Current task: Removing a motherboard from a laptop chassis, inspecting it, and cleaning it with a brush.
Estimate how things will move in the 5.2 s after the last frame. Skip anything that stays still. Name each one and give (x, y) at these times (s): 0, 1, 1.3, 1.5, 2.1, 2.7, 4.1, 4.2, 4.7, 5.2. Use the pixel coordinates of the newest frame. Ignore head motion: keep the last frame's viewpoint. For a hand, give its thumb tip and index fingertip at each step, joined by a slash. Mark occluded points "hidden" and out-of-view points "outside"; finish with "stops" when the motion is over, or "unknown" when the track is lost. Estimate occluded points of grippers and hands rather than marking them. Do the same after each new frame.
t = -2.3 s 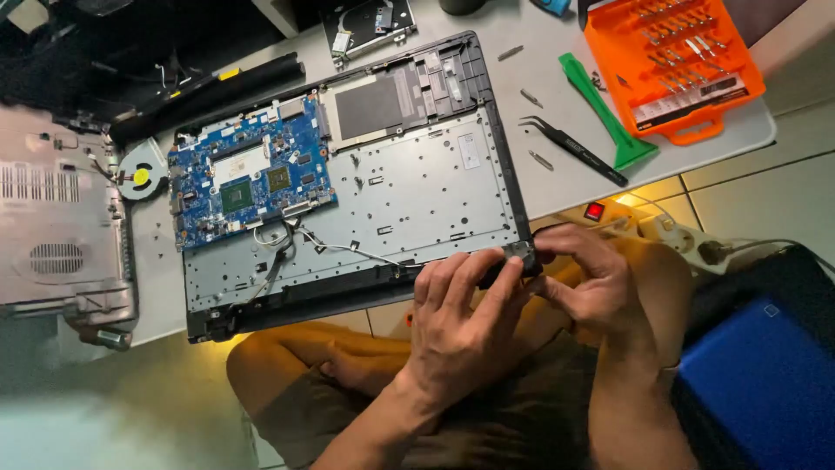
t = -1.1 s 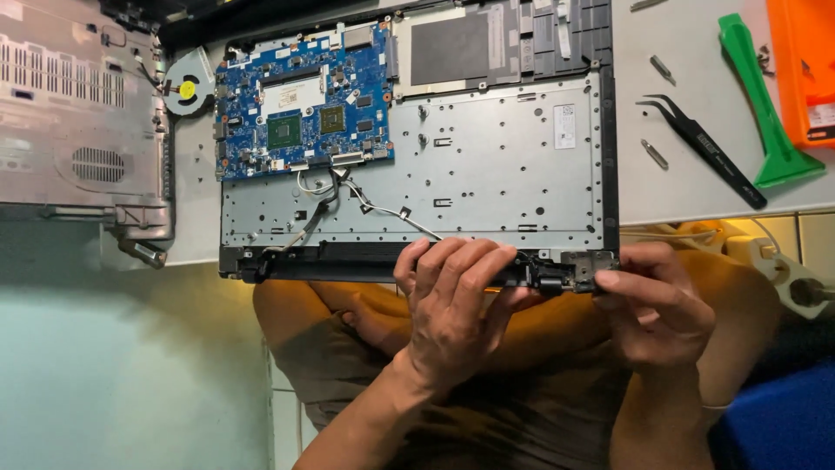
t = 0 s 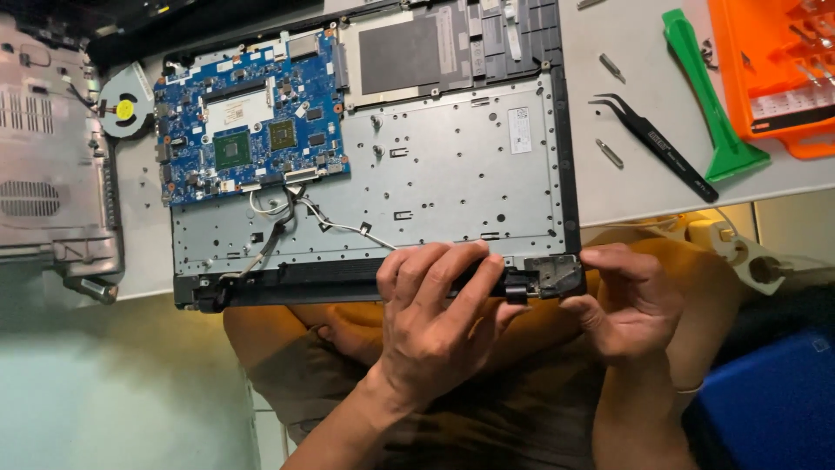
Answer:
left hand: (519, 298)/(503, 258) (578, 318)/(577, 184) (634, 322)/(567, 138) (641, 270)/(570, 84) (603, 353)/(568, 176) (560, 368)/(501, 203) (201, 360)/(121, 319) (216, 347)/(141, 298) (207, 322)/(151, 300) (199, 320)/(159, 298)
right hand: (565, 306)/(594, 262) (573, 316)/(582, 293) (580, 305)/(583, 290) (577, 315)/(592, 295) (576, 305)/(588, 292) (588, 308)/(589, 289) (476, 326)/(474, 311) (415, 384)/(418, 331) (374, 360)/(366, 318) (370, 358)/(368, 317)

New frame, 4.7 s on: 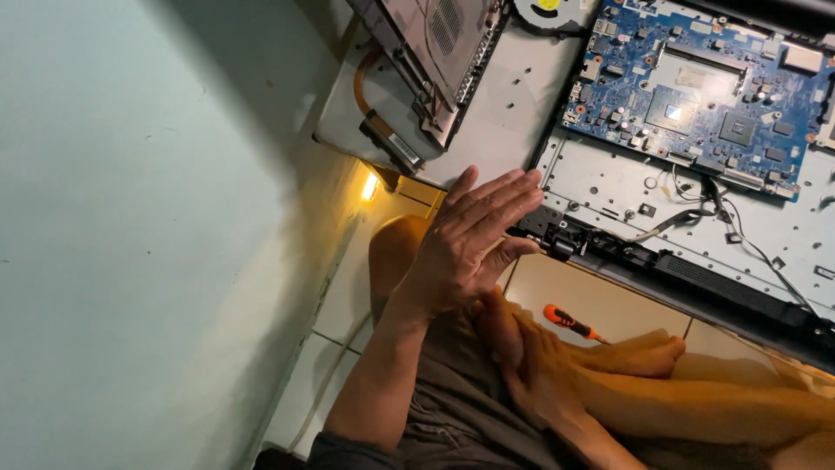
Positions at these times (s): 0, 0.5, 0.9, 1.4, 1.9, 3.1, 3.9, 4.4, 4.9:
blue laptop motherboard: (695, 99) (695, 99) (695, 99) (695, 99) (695, 99) (695, 99) (695, 99) (695, 99) (709, 128)
left hand: (536, 247)/(540, 193) (534, 239)/(539, 195) (529, 238)/(539, 197) (565, 259)/(561, 185) (622, 198)/(574, 93) (626, 188)/(596, 103) (627, 186)/(598, 104) (627, 183)/(592, 112) (621, 165)/(606, 117)
right hand: (502, 362)/(520, 320) (499, 358)/(516, 319) (500, 359)/(515, 320) (500, 360)/(512, 321) (762, 268)/(803, 227) (830, 249)/(829, 235) outside (787, 184)/(818, 189) (828, 174)/outside

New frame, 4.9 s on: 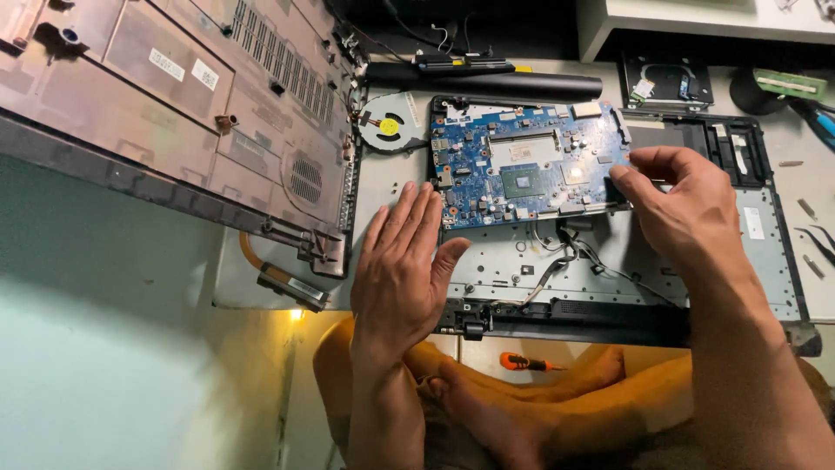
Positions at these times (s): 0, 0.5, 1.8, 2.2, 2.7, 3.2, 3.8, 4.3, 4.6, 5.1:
blue laptop motherboard: (528, 164) (615, 149) (535, 211) (532, 212) (533, 212) (530, 211) (534, 210) stops
left hand: (461, 244)/(440, 199) (485, 275)/(470, 203) (444, 248)/(433, 187) (438, 248)/(436, 187) (440, 247)/(438, 188) (440, 247)/(441, 188) (446, 243)/(446, 180) (446, 245)/(447, 177) (446, 245)/(450, 176) (448, 243)/(454, 176)
right hand: (620, 175)/(636, 164) (708, 179)/(708, 137) (617, 243)/(622, 208) (616, 240)/(626, 209) (617, 238)/(627, 209) (615, 237)/(624, 208) (624, 234)/(627, 205) stops

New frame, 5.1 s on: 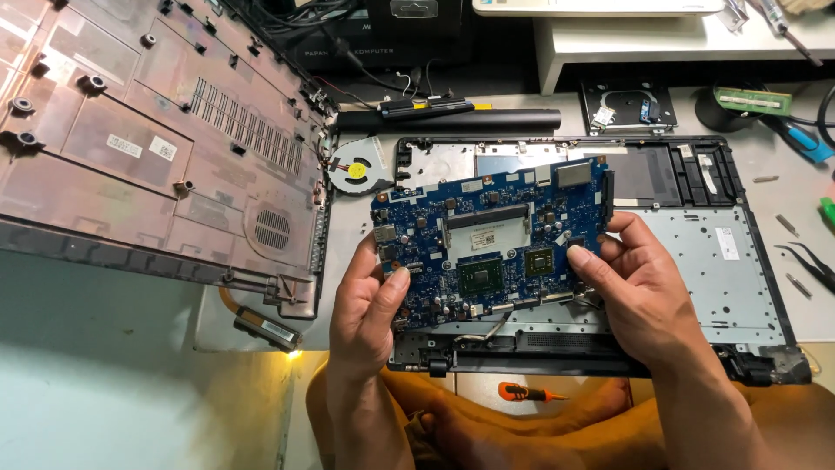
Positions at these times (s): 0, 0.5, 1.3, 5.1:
blue laptop motherboard: (491, 244) (492, 244) (490, 242) (506, 236)
left hand: (403, 281)/(405, 218) (403, 282)/(402, 218) (403, 277)/(405, 219) outside/(105, 437)
right hand: (580, 256)/(581, 228) (582, 257)/(580, 229) (581, 256)/(580, 224) (597, 247)/(590, 223)

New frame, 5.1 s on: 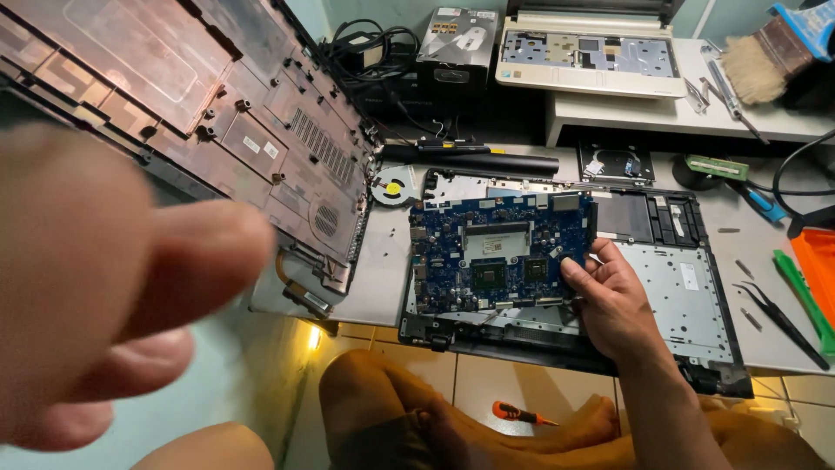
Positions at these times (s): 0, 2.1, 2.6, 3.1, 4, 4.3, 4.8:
blue laptop motherboard: (501, 252) (500, 235) (497, 239) (498, 239) (494, 240) stops
right hand: (570, 265)/(567, 247) (568, 242)/(561, 229) (567, 245)/(564, 226) (568, 248)/(564, 227) (544, 256)/(557, 230) (548, 252)/(558, 235) (550, 259)/(556, 240)

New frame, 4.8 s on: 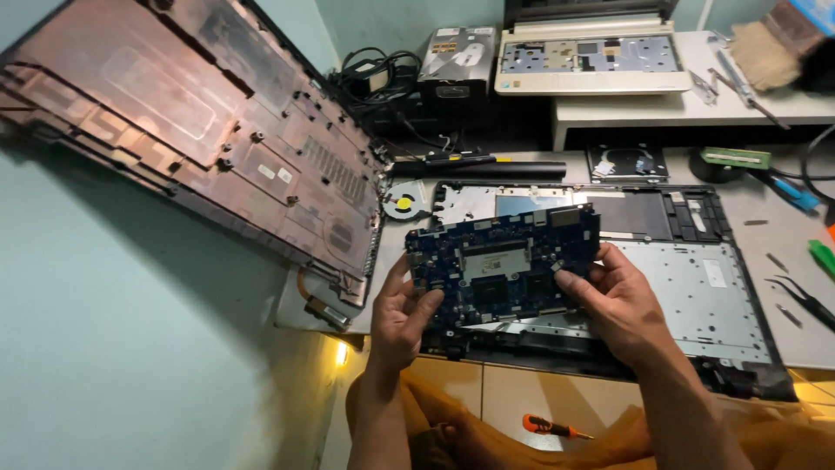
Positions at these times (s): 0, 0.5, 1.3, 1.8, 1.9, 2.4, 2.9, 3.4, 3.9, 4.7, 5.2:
left hand: (436, 297)/(421, 249) (433, 298)/(420, 252) (432, 296)/(423, 254) (421, 290)/(420, 255) (422, 289)/(421, 253) (426, 273)/(421, 231) (423, 278)/(412, 238) (425, 294)/(415, 241) (426, 293)/(415, 241) (421, 303)/(414, 243) (430, 296)/(415, 242)
right hand: (561, 278)/(566, 258) (567, 279)/(571, 262) (568, 276)/(574, 264) (570, 270)/(577, 260) (569, 270)/(575, 258) (569, 272)/(568, 238) (581, 294)/(579, 257) (591, 299)/(594, 254) (592, 296)/(595, 256) (589, 294)/(590, 250) (585, 291)/(587, 246)

